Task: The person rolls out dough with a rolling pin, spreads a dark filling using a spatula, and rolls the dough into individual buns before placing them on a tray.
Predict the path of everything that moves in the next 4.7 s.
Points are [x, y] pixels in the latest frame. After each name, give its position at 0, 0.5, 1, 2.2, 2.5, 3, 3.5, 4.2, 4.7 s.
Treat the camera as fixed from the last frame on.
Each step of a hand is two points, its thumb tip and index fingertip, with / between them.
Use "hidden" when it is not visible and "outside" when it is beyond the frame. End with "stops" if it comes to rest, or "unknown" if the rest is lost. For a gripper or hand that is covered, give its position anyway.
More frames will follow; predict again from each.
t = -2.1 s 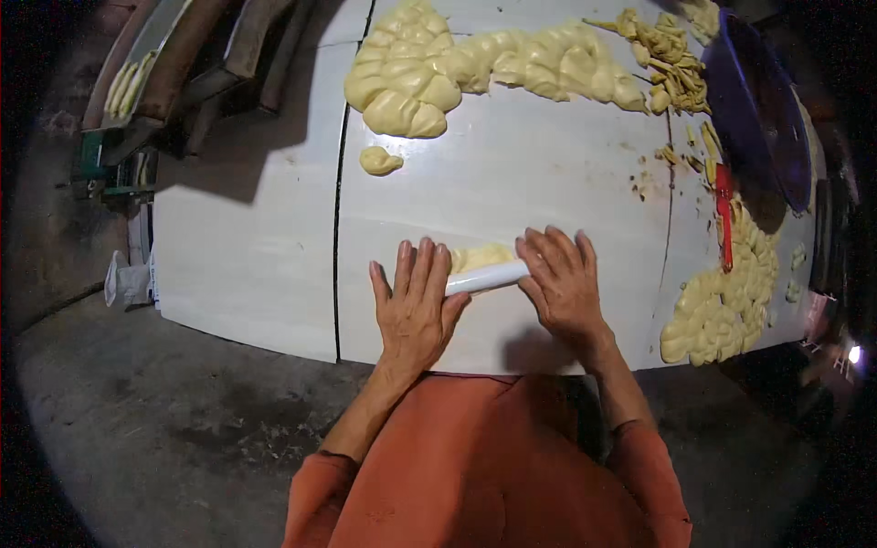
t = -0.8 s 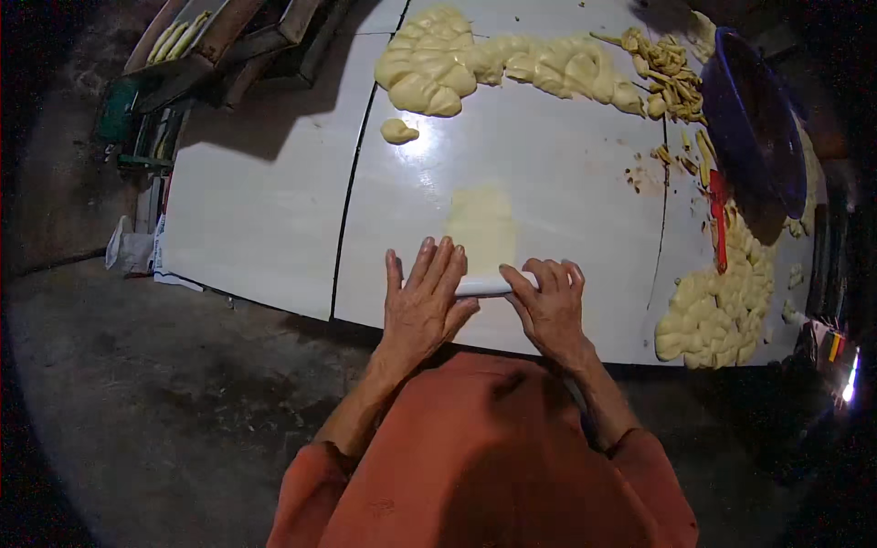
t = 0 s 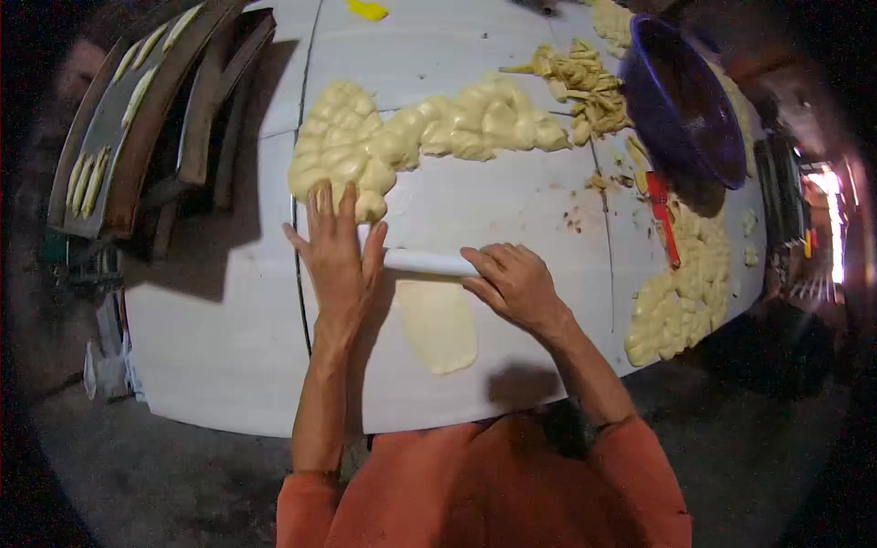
white rolling pin: [432, 263] [599, 216] [599, 216] [599, 216] [599, 216] [599, 216] [599, 216] [572, 228] [519, 252]
pale dough piece: hidden [547, 135] [563, 153] [597, 254] [538, 302] [545, 291] [522, 298] [531, 303] [530, 292]
left hand: [379, 224]/[351, 183] [499, 171]/[504, 144] [518, 142]/[532, 121] [546, 156]/[547, 134] [506, 270]/[500, 239] [539, 335]/[542, 306] [541, 350]/[528, 301] [532, 353]/[510, 304] [490, 226]/[465, 192]
right hand: [472, 284]/[471, 249] [560, 172]/[572, 158] [585, 178]/[585, 173] [594, 266]/[589, 241] [521, 302]/[521, 289] [542, 288]/[540, 270] [519, 348]/[521, 289] [589, 257]/[594, 227] [515, 204]/[522, 165]

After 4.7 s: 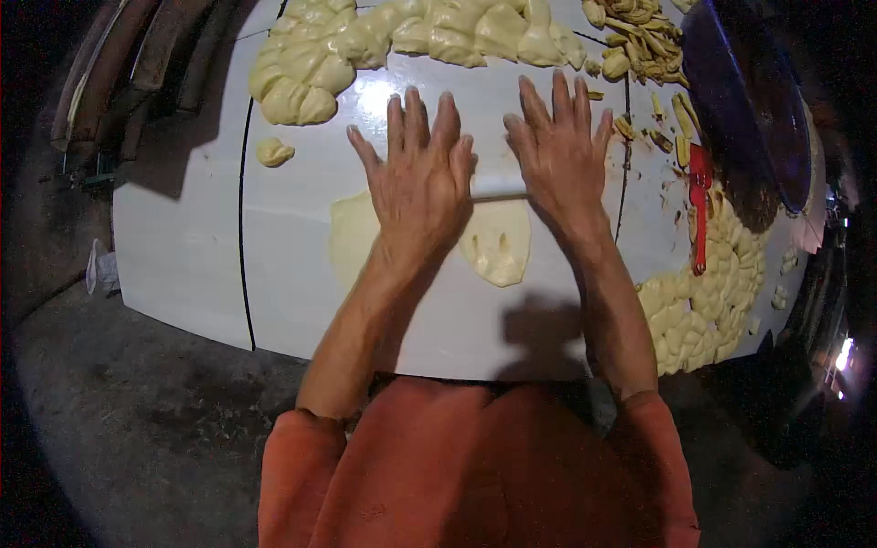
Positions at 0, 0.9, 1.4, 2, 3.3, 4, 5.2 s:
white rolling pin: [496, 186] [502, 305] [488, 226] [544, 140] [613, 150] stops
red spatula: [700, 204] [700, 204] [700, 204] [700, 204] [700, 204] [735, 201] [751, 134]
pale dough piece: [496, 240] [492, 246] [493, 258] [494, 232] stops
left hand: [464, 147]/[439, 101] [486, 306]/[464, 255] [463, 206]/[435, 160] [441, 144]/[425, 93] [383, 247]/[346, 191] [354, 257]/[303, 214] [339, 280]/[290, 262]
right hand: [507, 129]/[525, 85] [516, 313]/[517, 274] [508, 209]/[515, 157] [554, 180]/[562, 141] [406, 242]/[416, 192] [727, 227]/[730, 219] [752, 138]/[744, 140]

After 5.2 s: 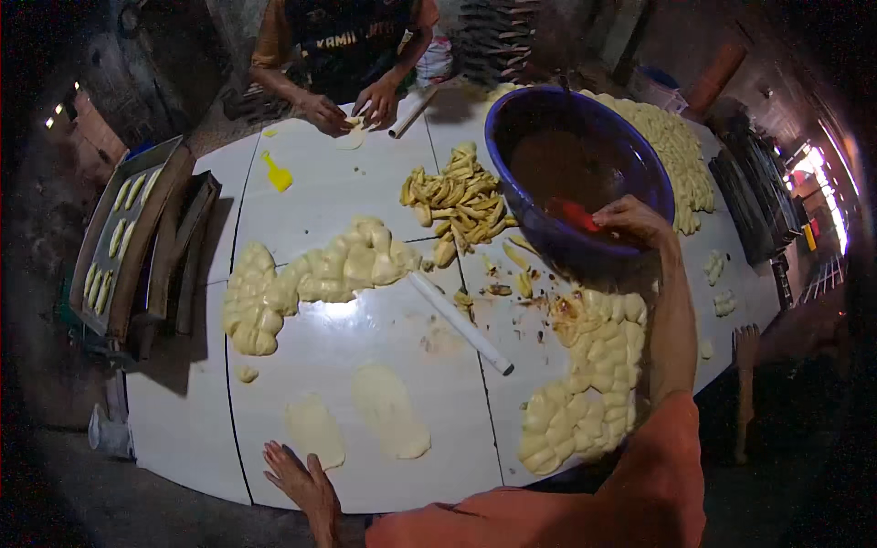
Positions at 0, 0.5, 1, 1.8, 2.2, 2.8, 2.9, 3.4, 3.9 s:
red spatula: [586, 219] [500, 347] [413, 406] [427, 407] [434, 420] [579, 214] [573, 221] [585, 220] [524, 266]
right hand: [590, 221]/[590, 225] [516, 341]/[512, 332] [460, 405]/[446, 394] [466, 411]/[461, 399] [466, 422]/[465, 408] [592, 214]/[601, 210] [578, 224]/[586, 218] [598, 224]/[601, 229] [542, 261]/[548, 268]

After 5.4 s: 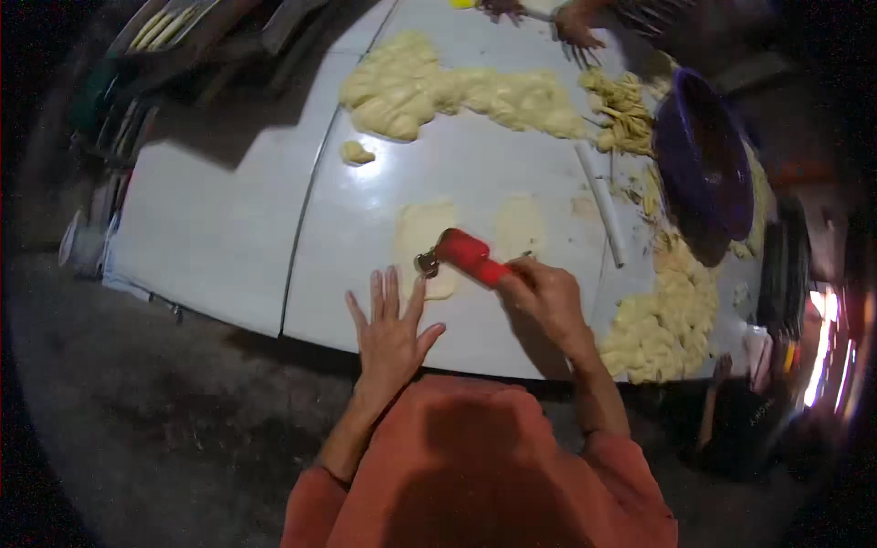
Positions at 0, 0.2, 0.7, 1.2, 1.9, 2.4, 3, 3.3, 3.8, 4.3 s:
red spatula: [478, 263] [559, 224] [710, 187] [731, 215] hidden hidden [658, 254] stops
pale dough piece: [519, 230] [519, 230] [519, 230] [519, 230] [519, 230] [519, 230] [519, 230] [519, 230] [518, 249] [520, 250]
banana slice: hidden hidden hidden hidden hidden [648, 165] [521, 278] [521, 277] hidden hidden
left hand: [440, 327]/[419, 277] [425, 324]/[399, 280] [411, 321]/[390, 280] [414, 329]/[409, 304] [403, 332]/[390, 303] [402, 330]/[394, 300] [451, 324]/[452, 298] [494, 320]/[501, 299] [499, 281]/[493, 274] [509, 289]/[508, 271]
right hand: [503, 280]/[507, 277] [570, 255]/[563, 259] [708, 199]/[712, 203] [730, 239]/[730, 235] [637, 160]/[643, 153] [643, 165]/[645, 163] [531, 293]/[520, 280] [533, 299]/[528, 284] [546, 274]/[541, 263] [530, 288]/[533, 268]

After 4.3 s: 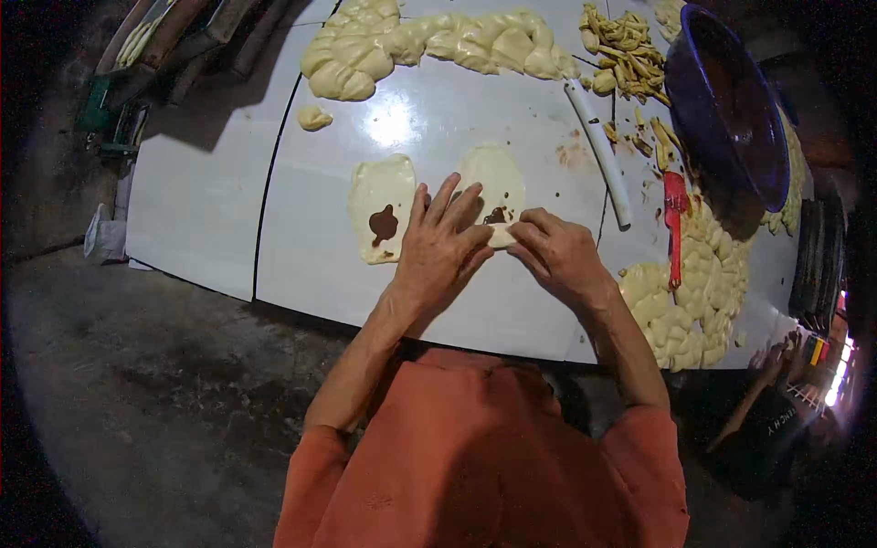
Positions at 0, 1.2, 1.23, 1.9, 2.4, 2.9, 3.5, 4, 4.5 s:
pale dough piece: [496, 208] [498, 191] [500, 194] [492, 180] [490, 162] [488, 142] [517, 212] stops
banana slice: hidden hidden hidden hidden hidden hidden hidden [613, 137] [389, 236]
left hand: [488, 253]/[486, 232] [489, 214]/[491, 195] [490, 213]/[490, 198] [469, 204]/[477, 185] [467, 181]/[470, 165] [469, 154]/[472, 138] [462, 238]/[472, 201] [363, 276]/[358, 256] [379, 273]/[376, 257]
right hand: [513, 252]/[517, 229] [511, 213]/[510, 194] [512, 213]/[510, 194] [512, 202]/[510, 177] [510, 188]/[508, 162] [501, 159]/[501, 135] [621, 175]/[629, 162] [599, 160]/[598, 154] [402, 248]/[402, 225]

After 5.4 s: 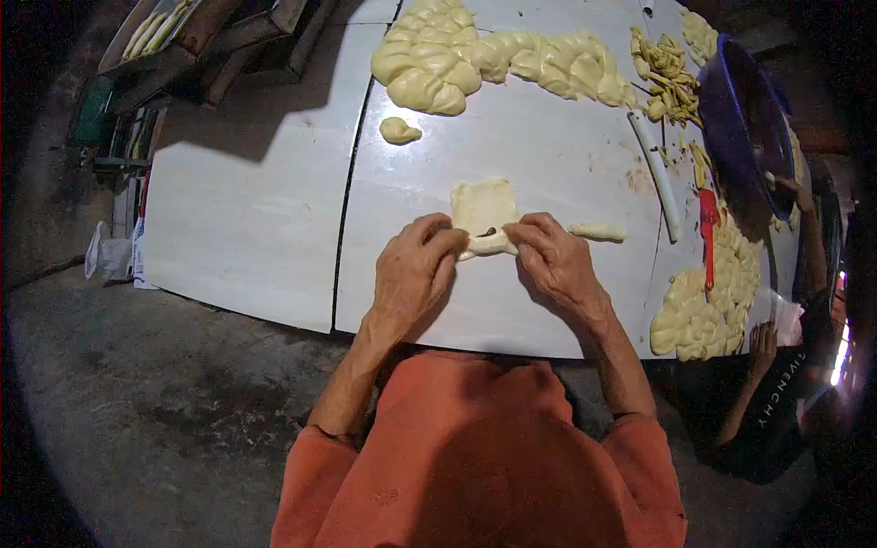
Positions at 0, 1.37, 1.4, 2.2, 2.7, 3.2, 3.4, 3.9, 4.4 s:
pale dough piece: [485, 226] [484, 210] [485, 212] [481, 187] [482, 180] [586, 192] [603, 215] [612, 217] [571, 188]
pale dough piece: [596, 232] [596, 232] [596, 232] [596, 232] [596, 232] [596, 232] [596, 232] [602, 227] [572, 200]
left hand: [459, 253]/[462, 238] [469, 242]/[470, 218] [468, 242]/[470, 219] [457, 202]/[455, 181] [459, 197]/[457, 174] [549, 204]/[550, 189] [572, 224]/[572, 208] [571, 227]/[574, 216] [541, 204]/[541, 179]
right hand: [517, 250]/[510, 232] [504, 229]/[506, 209] [505, 231]/[504, 210] [503, 200]/[504, 173] [501, 196]/[500, 168] [602, 204]/[600, 189] [612, 228]/[611, 211] [610, 238]/[610, 219] [600, 201]/[596, 174]

